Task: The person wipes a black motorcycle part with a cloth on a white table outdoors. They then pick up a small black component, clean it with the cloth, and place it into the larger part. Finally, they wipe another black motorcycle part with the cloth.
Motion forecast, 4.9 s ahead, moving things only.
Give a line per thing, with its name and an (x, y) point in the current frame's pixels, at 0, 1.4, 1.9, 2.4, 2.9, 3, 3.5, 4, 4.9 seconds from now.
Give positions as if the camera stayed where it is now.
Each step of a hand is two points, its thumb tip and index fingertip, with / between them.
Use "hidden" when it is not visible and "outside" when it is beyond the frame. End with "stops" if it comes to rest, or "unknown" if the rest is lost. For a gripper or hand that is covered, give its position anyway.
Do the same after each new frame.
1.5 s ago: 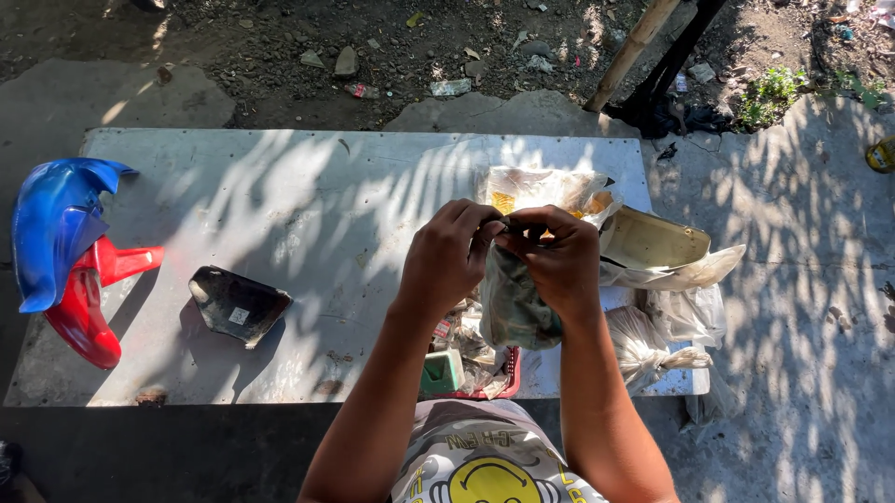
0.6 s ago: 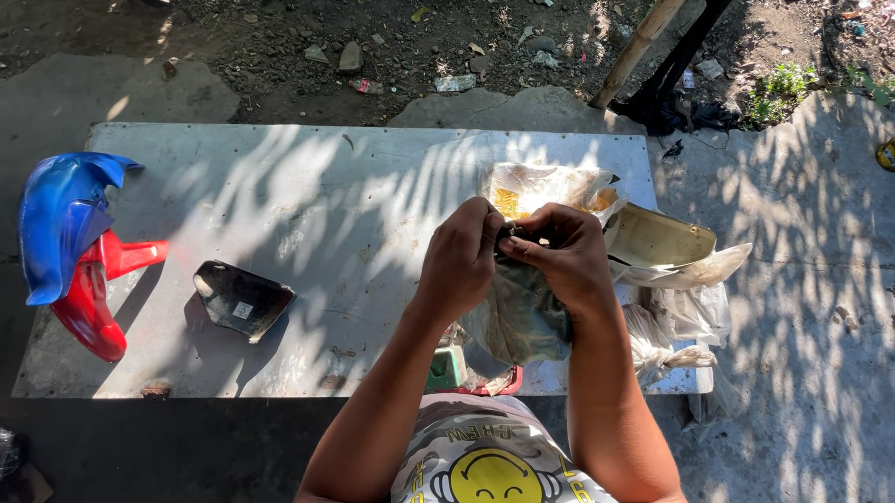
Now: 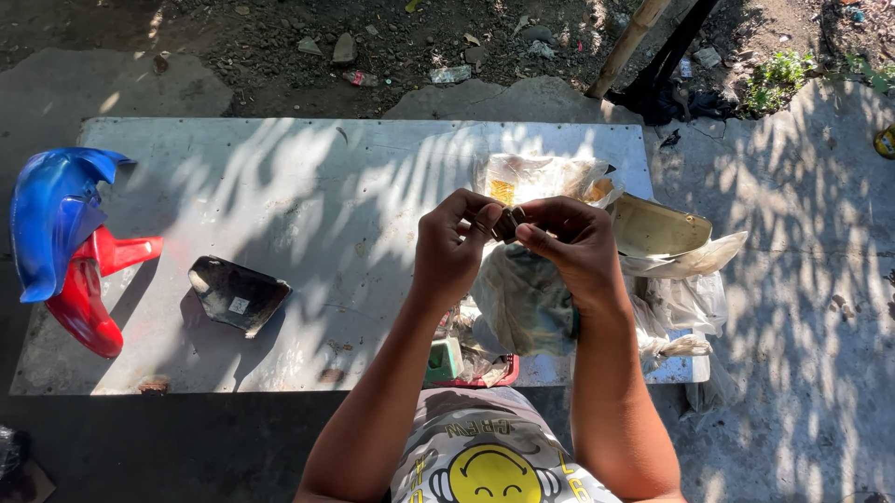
grey-blue cloth: (529, 300) (509, 308) (537, 321) (548, 323) (391, 358) (359, 370) (217, 434) (196, 405) (285, 311)
small black clip component: (506, 222) (516, 224) (530, 228) (510, 242) (338, 296) (297, 315) (143, 390) (141, 376) (253, 286)
left hand: (495, 207)/(500, 214) (500, 207)/(503, 207) (510, 212)/(527, 240) (492, 254)/(497, 254) (327, 312)/(333, 314) (278, 335)/(286, 335) (113, 417)/(134, 411) (116, 392)/(138, 394) (245, 294)/(251, 295)
right hand: (515, 231)/(521, 207) (502, 240)/(513, 210) (535, 242)/(536, 199) (524, 245)/(522, 233) (349, 277)/(342, 276) (312, 298)/(308, 295) (164, 376)/(176, 377) (151, 360)/(162, 361) (256, 279)/(260, 278)

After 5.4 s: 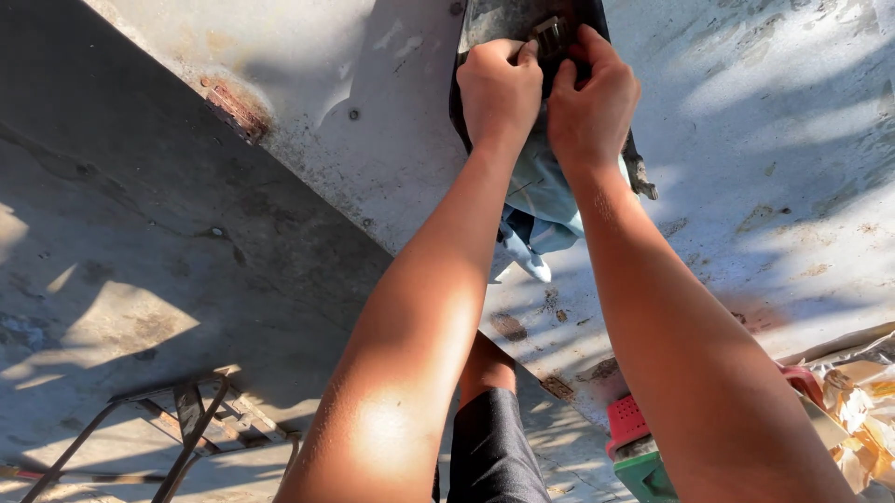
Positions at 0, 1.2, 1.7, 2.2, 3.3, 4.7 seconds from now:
grey-blue cloth: (538, 198) (525, 206) (525, 214) (521, 217) (529, 225) (568, 275)
small black clip component: (550, 35) (540, 46) (543, 42) (556, 40) (542, 59) (662, 66)
black side cover with white sticker: (531, 49) (531, 49) (531, 49) (531, 49) (531, 49) (633, 94)
left hand: (528, 48)/(527, 56) (517, 53)/(513, 69) (531, 57)/(515, 71) (536, 54)/(508, 74) (523, 73)/(504, 105) (499, 204)/(494, 186)
right hand: (571, 67)/(585, 24) (540, 106)/(572, 44) (535, 121)/(567, 39) (536, 123)/(578, 56) (532, 134)/(571, 54) (608, 234)/(606, 241)

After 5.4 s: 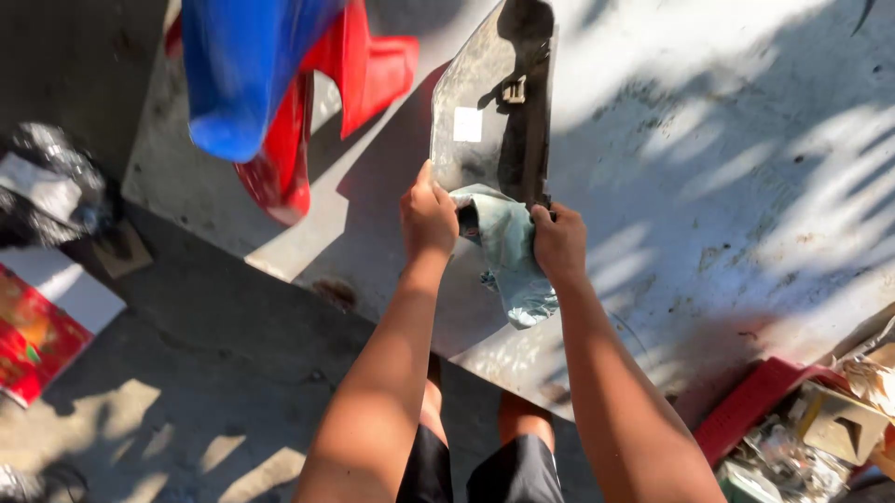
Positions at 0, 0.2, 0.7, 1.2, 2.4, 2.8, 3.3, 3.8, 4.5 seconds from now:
grey-blue cloth: (509, 251) (501, 217) (492, 163) (489, 191) outside outside outside outside outside
small black clip component: (513, 91) (507, 43) outside outside hidden hidden hidden hidden hidden
black side cover with white sticker: (494, 112) (483, 46) outside outside stops
left hand: (434, 189)/(432, 165) (426, 141)/(436, 124) (432, 83)/(444, 69) (459, 140)/(456, 130) outside outside outside outside outside
right hand: (542, 209)/(533, 219) (535, 166)/(527, 171) (524, 105)/(524, 115) (528, 170)/(519, 173) outside outside outside outside outside

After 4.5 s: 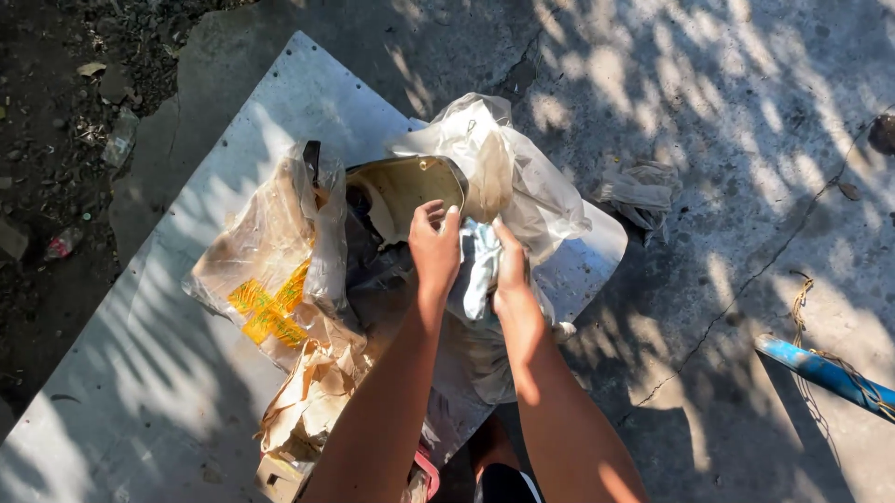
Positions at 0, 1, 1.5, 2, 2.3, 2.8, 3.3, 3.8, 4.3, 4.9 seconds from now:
grey-blue cloth: (478, 268) (425, 289) (278, 465) outside outside outside outside outside outside outside
black TMX side cover with beige inside: (408, 198) (369, 248) (216, 449) outside outside outside outside outside outside outside
left hand: (454, 212)/(442, 202) (356, 290)/(361, 288) outside outside outside outside outside outside outside outside
right hand: (488, 218)/(483, 224) (443, 258)/(429, 288) (276, 441)/(282, 385) outside outside outside outside outside outside outside

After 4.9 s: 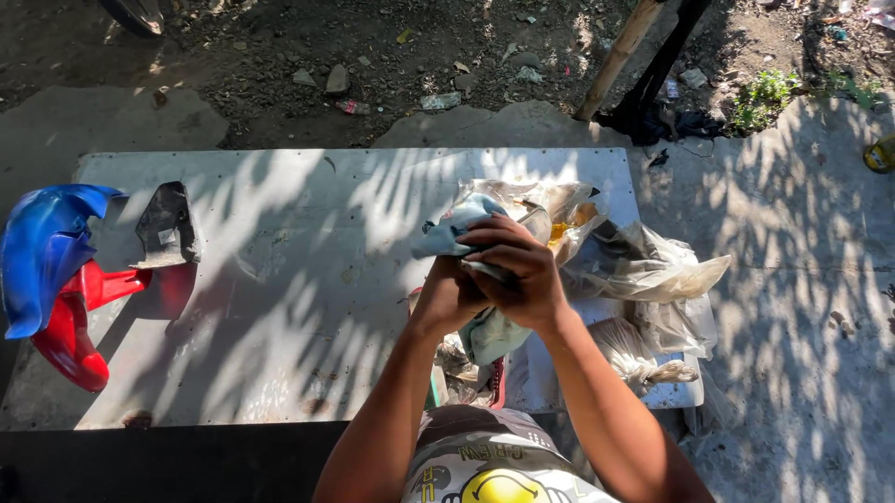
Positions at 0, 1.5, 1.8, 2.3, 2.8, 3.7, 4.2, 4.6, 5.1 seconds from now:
grey-blue cloth: (468, 235) (510, 210) (488, 213) (503, 214) (504, 214) (544, 312) (558, 312) (541, 285) (628, 249)
black TMX side cover with beige inside: (503, 245) (506, 249) (496, 250) (511, 263) (511, 258) (530, 265) (543, 268) (536, 268) (519, 278)
left hand: (516, 296)/(491, 302) (511, 286)/(493, 296) (499, 287)/(469, 289) (527, 287)/(487, 302) (524, 285)/(483, 300) (500, 304)/(466, 306) (512, 302)/(479, 296) (512, 314)/(497, 299) (484, 249)/(462, 300)
right hand: (464, 267)/(462, 261) (519, 228)/(508, 223) (485, 230)/(477, 231) (525, 229)/(517, 221) (520, 229)/(509, 227) (567, 216)/(559, 233) (533, 247)/(548, 253) (551, 224)/(549, 233) (732, 221)/(705, 209)

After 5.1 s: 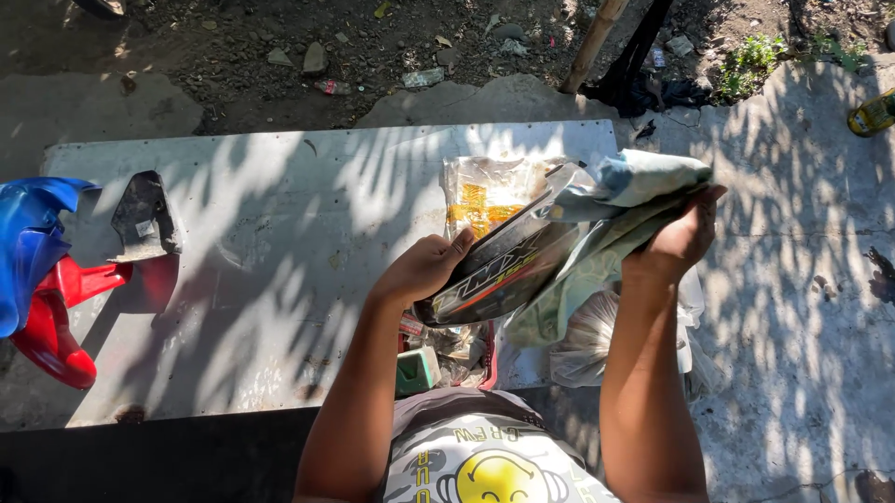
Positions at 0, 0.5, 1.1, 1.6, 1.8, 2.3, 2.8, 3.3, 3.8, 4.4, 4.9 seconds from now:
grey-blue cloth: (615, 224) (492, 222) (541, 293) (540, 288) (500, 227) (531, 250) (546, 277) (547, 274) (535, 261) (507, 239) (534, 201)
black TMX side cover with beige inside: (506, 258) (503, 250) (492, 273) (498, 274) (502, 255) (495, 263) (501, 264) (502, 265) (502, 262) (522, 232) (500, 249)
left hand: (470, 231)/(450, 283) (453, 203)/(451, 235) (448, 212)/(464, 262) (452, 206)/(463, 254) (456, 199)/(474, 246) (461, 192)/(476, 243) (462, 205)/(470, 255) (464, 203)/(468, 250) (467, 194)/(474, 256) (461, 189)/(479, 247) (480, 209)/(468, 263)
right hand: (720, 191)/(692, 179) (451, 257)/(460, 257) (537, 208)/(521, 205) (524, 214)/(510, 214) (477, 239)/(461, 239) (519, 217)/(505, 213) (554, 198)/(539, 193) (557, 208)/(550, 194) (534, 211)/(528, 193) (467, 273)/(476, 271) (508, 216)/(511, 222)

